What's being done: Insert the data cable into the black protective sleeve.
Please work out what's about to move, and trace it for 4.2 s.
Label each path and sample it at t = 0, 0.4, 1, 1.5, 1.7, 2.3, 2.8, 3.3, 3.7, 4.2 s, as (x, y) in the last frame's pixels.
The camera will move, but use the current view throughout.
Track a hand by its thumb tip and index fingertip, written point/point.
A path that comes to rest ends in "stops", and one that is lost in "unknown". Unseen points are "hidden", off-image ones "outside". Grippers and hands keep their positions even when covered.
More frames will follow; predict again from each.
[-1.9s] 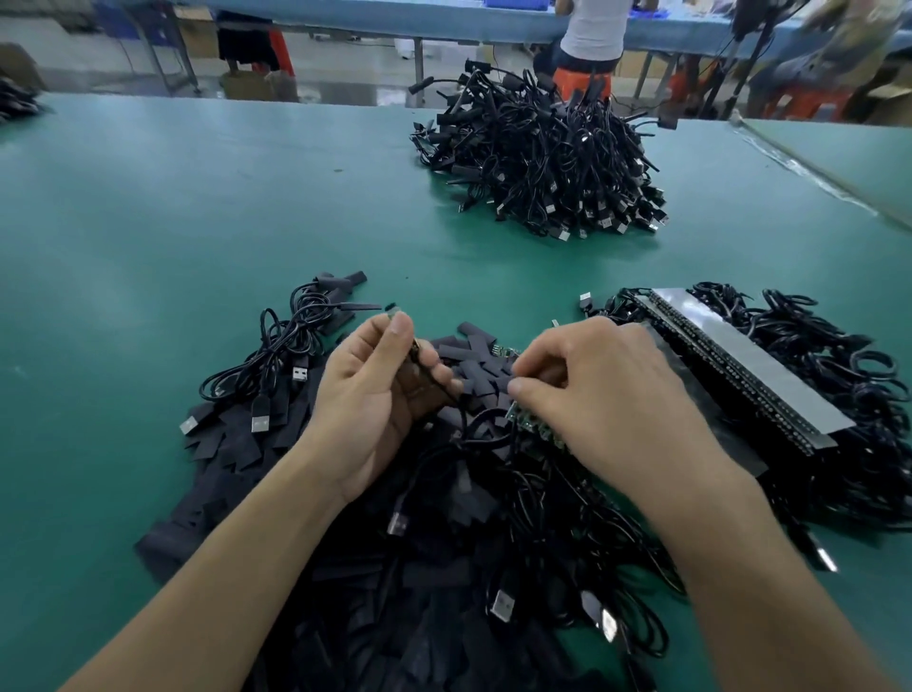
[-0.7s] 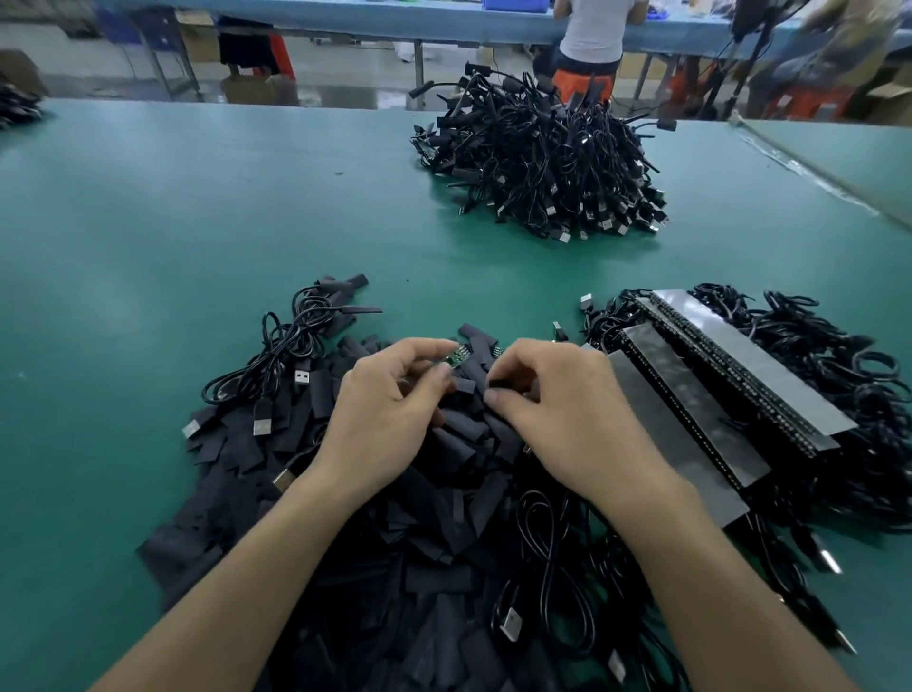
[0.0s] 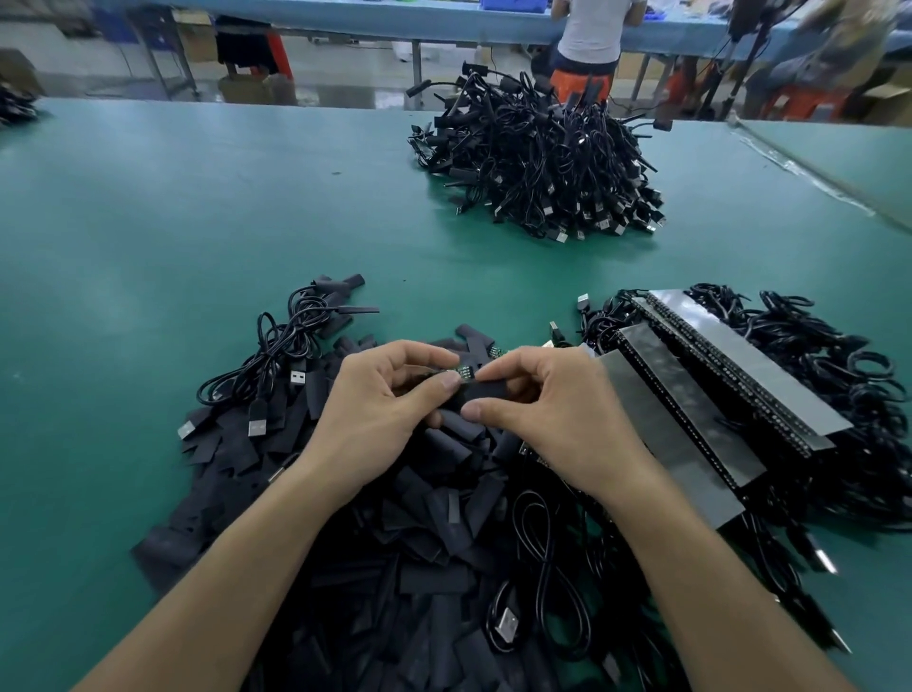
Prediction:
black USB cable with circuit board end: (459, 374) (444, 367) (447, 380) (449, 389) (446, 386) (443, 395) (447, 391) (448, 398) (443, 397) (436, 382)
black protective sleeve: (487, 390) (487, 372) (488, 378) (484, 391) (483, 391) (479, 392) (482, 389) (484, 399) (479, 403) (463, 372)
left hand: (452, 376)/(454, 365) (428, 370)/(449, 363) (432, 375)/(457, 372) (443, 385)/(454, 373) (448, 388)/(449, 371) (439, 386)/(434, 372) (437, 397)/(442, 376) (439, 399)/(441, 375) (442, 400)/(441, 381) (432, 389)/(429, 374)
right hand: (458, 412)/(471, 383) (470, 386)/(481, 369) (469, 397)/(470, 369) (468, 411)/(467, 381) (462, 406)/(461, 381) (462, 408)/(462, 377) (464, 404)/(465, 370) (459, 412)/(462, 381) (453, 415)/(454, 384) (481, 373)/(488, 343)

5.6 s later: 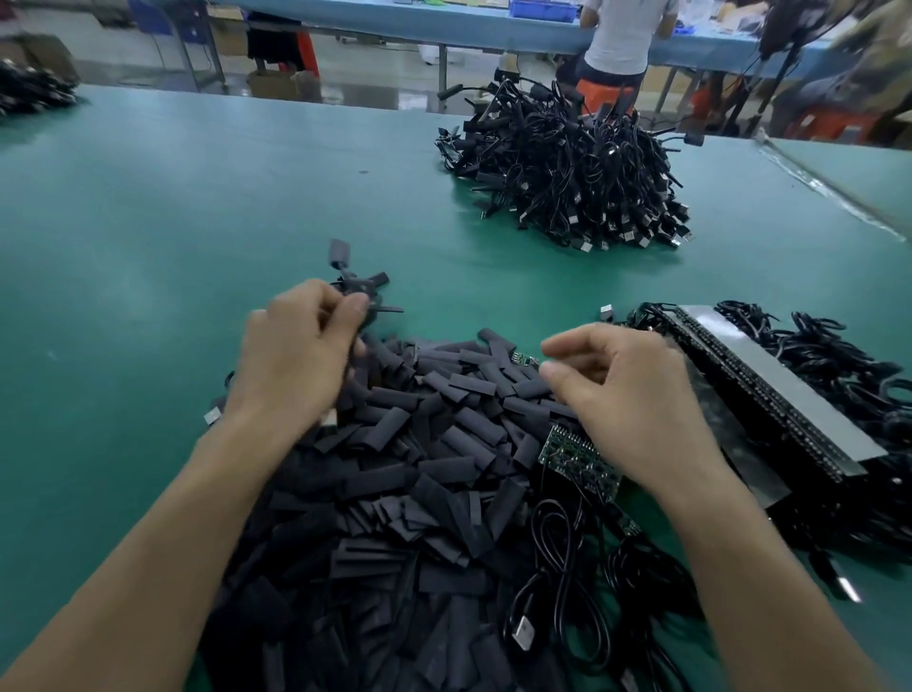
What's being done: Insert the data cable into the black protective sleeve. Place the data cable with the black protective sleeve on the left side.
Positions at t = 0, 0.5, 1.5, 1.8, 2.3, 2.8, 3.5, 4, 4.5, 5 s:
black USB cable with circuit board end: (351, 293) (330, 312) (314, 325) stops
circuit board strip with attached black cables: (579, 462) (576, 455) (541, 395) (530, 403) hidden hidden hidden hidden hidden hidden
black USB cable with circuit board end: hidden hidden (499, 475) (499, 473) (415, 415) (411, 449) (408, 465) (408, 479) (411, 483) (406, 486)
black protective sleeve: hidden hidden hidden hidden hidden (484, 424) (503, 369) (490, 380) (497, 392) (506, 385)
left hand: (359, 296)/(356, 327) (336, 323)/(327, 296) (510, 402)/(494, 412) (504, 404)/(498, 414) (416, 301)/(428, 317) (423, 341)/(444, 346) (447, 362)/(455, 363) (460, 370)/(464, 364) (466, 378)/(464, 364) (446, 372)/(468, 372)
right hand: (542, 368)/(537, 352) (533, 441)/(534, 426) (497, 377)/(510, 377) (500, 376)/(507, 374) (485, 407)/(487, 372) (459, 419)/(460, 398) (500, 374)/(491, 353) (500, 380)/(486, 369) (472, 401)/(478, 371) (481, 388)/(491, 368)

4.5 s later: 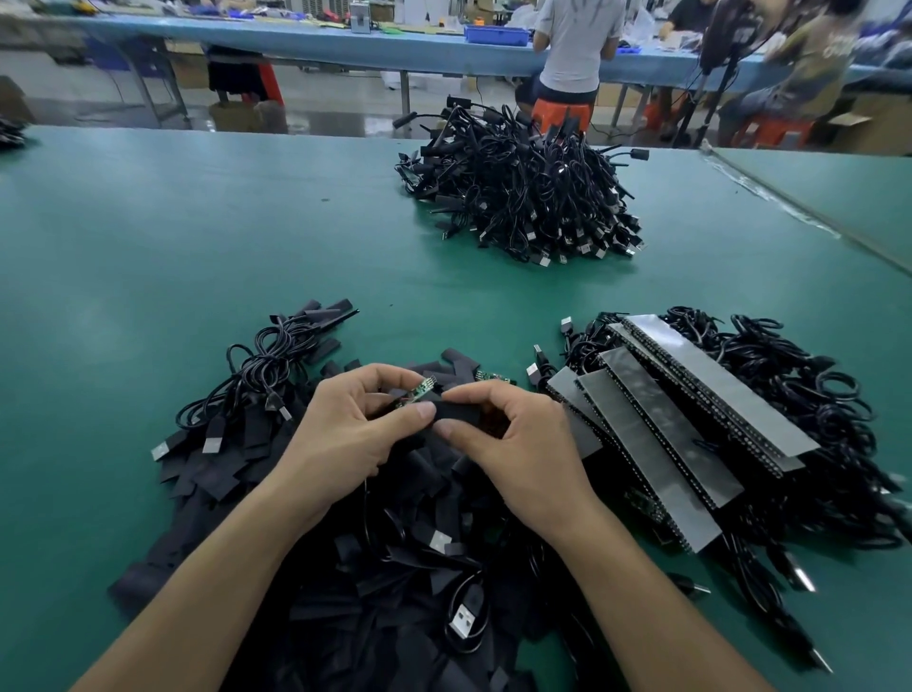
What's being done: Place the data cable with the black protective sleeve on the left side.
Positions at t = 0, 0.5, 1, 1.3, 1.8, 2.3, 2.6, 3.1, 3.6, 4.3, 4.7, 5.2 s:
black protective sleeve: (457, 414) (466, 407) (471, 413) (471, 415) (469, 428) (470, 427) (473, 416) (468, 424) (467, 424) (470, 421) (464, 427) (463, 427)
left hand: (427, 402)/(424, 389) (407, 397)/(428, 397) (410, 403)/(435, 404) (410, 405)/(435, 403) (432, 413)/(431, 403) (434, 412)/(430, 401) (426, 412)/(436, 417) (426, 406)/(435, 414) (430, 408)/(425, 404) (423, 411)/(415, 416) (431, 421)/(431, 419) (427, 428)/(421, 411)

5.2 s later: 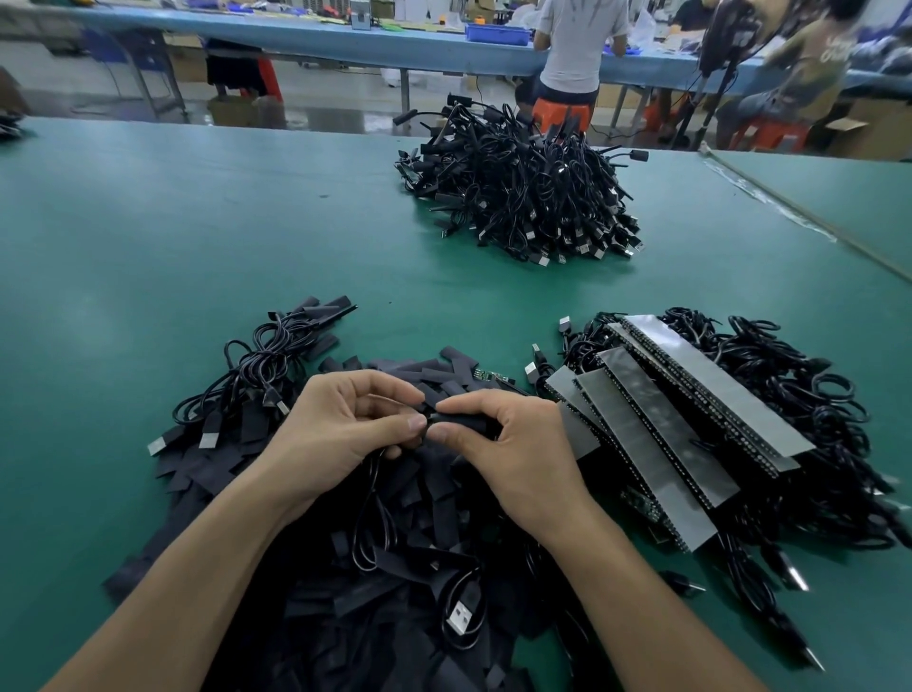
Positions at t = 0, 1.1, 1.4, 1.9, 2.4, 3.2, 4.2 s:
black USB cable with circuit board end: (373, 514) (380, 506) (379, 507) (376, 507) (374, 505) (378, 505) (397, 431)
black protective sleeve: (462, 424) (448, 405) (445, 397) (446, 398) (447, 401) (448, 395) (491, 344)
left hand: (425, 425)/(419, 408) (425, 411)/(413, 400) (422, 411)/(410, 401) (421, 407)/(408, 394) (423, 410)/(411, 397) (428, 415)/(414, 398) (424, 382)/(410, 369)
right hand: (429, 429)/(434, 403) (450, 402)/(464, 377) (445, 407)/(451, 370) (445, 403)/(453, 377) (437, 411)/(443, 376) (460, 392)/(467, 377) (505, 347)/(516, 327)

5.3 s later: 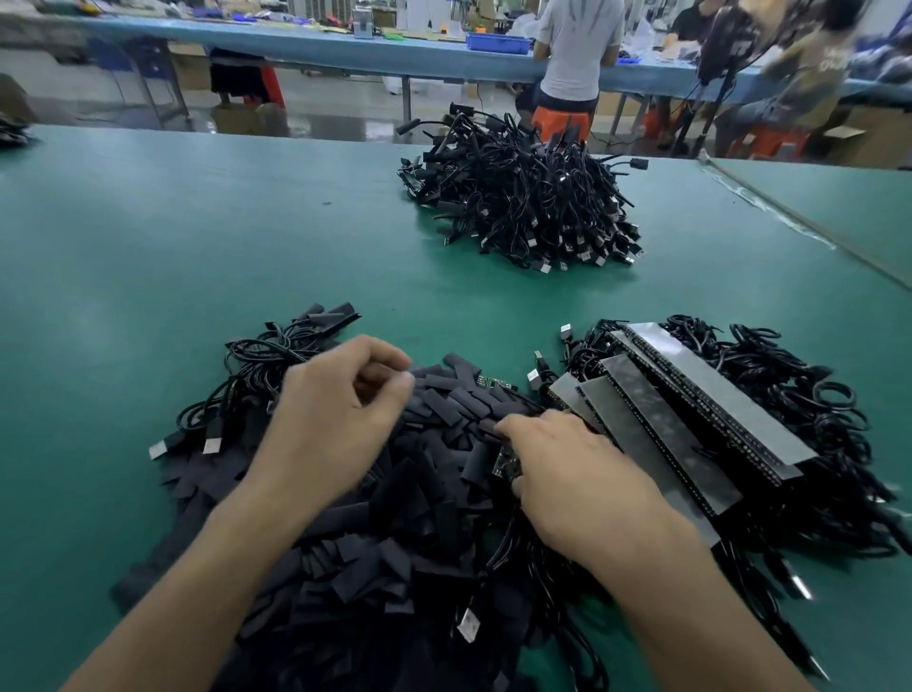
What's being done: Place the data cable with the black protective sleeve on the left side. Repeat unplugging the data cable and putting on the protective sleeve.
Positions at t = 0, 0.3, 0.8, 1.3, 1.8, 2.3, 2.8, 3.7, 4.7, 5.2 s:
circuit board strip with attached black cables: (510, 459) (512, 428) (487, 410) (483, 419) (480, 431) (524, 429) (582, 448) stops
black USB cable with circuit board end: hidden hidden (475, 499) (475, 497) (468, 497) (448, 447) (367, 475) (364, 490) (392, 516) (390, 522)
black protective sleeve: hidden hidden hidden hidden hidden hidden (449, 458) (455, 411) (469, 406) (464, 421)
left hand: (408, 378)/(411, 376) (500, 427)/(495, 416) (465, 403)/(458, 409) (462, 399)/(465, 419) (458, 415)/(454, 427) (365, 336)/(383, 358) (354, 338)/(382, 330) (393, 382)/(411, 387) (427, 393)/(440, 383) (428, 408)/(434, 388)
right hand: (520, 467)/(494, 431) (505, 431)/(480, 407) (458, 399)/(465, 410) (458, 392)/(457, 401) (453, 398)/(453, 410) (500, 392)/(501, 393) (417, 465)/(419, 431) (462, 419)/(450, 420) (446, 412)/(453, 396) (433, 435)/(437, 387)

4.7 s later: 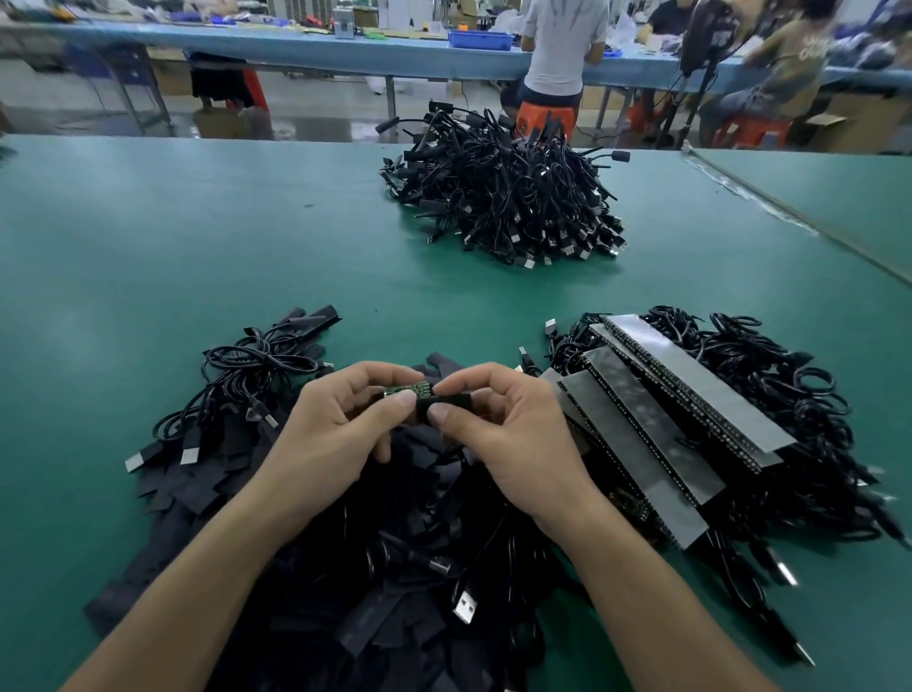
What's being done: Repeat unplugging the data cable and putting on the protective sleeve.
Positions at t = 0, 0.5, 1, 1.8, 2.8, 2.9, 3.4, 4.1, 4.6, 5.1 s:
black USB cable with circuit board end: (373, 521) (372, 527) (372, 527) (371, 527) (370, 539) stops
black protective sleeve: (447, 405) (443, 421) (445, 422) (451, 425) hidden hidden hidden hidden hidden hidden
black protective sleeve: hidden hidden hidden hidden hidden (453, 440) (463, 418) (448, 428) (439, 421) (434, 425)
left hand: (406, 394)/(419, 384) (408, 409)/(413, 389) (414, 410)/(413, 387) (414, 417)/(414, 392) (404, 411)/(398, 388) (406, 410)/(399, 387) (412, 417)/(402, 387) (424, 420)/(415, 402) (413, 417)/(409, 398) (417, 420)/(415, 403)
right hand: (425, 413)/(431, 396) (413, 437)/(414, 388) (412, 434)/(413, 401) (416, 433)/(417, 404) (444, 443)/(426, 412) (448, 444)/(430, 412) (450, 418)/(434, 390) (415, 442)/(422, 397) (414, 430)/(415, 401) (412, 440)/(410, 406)

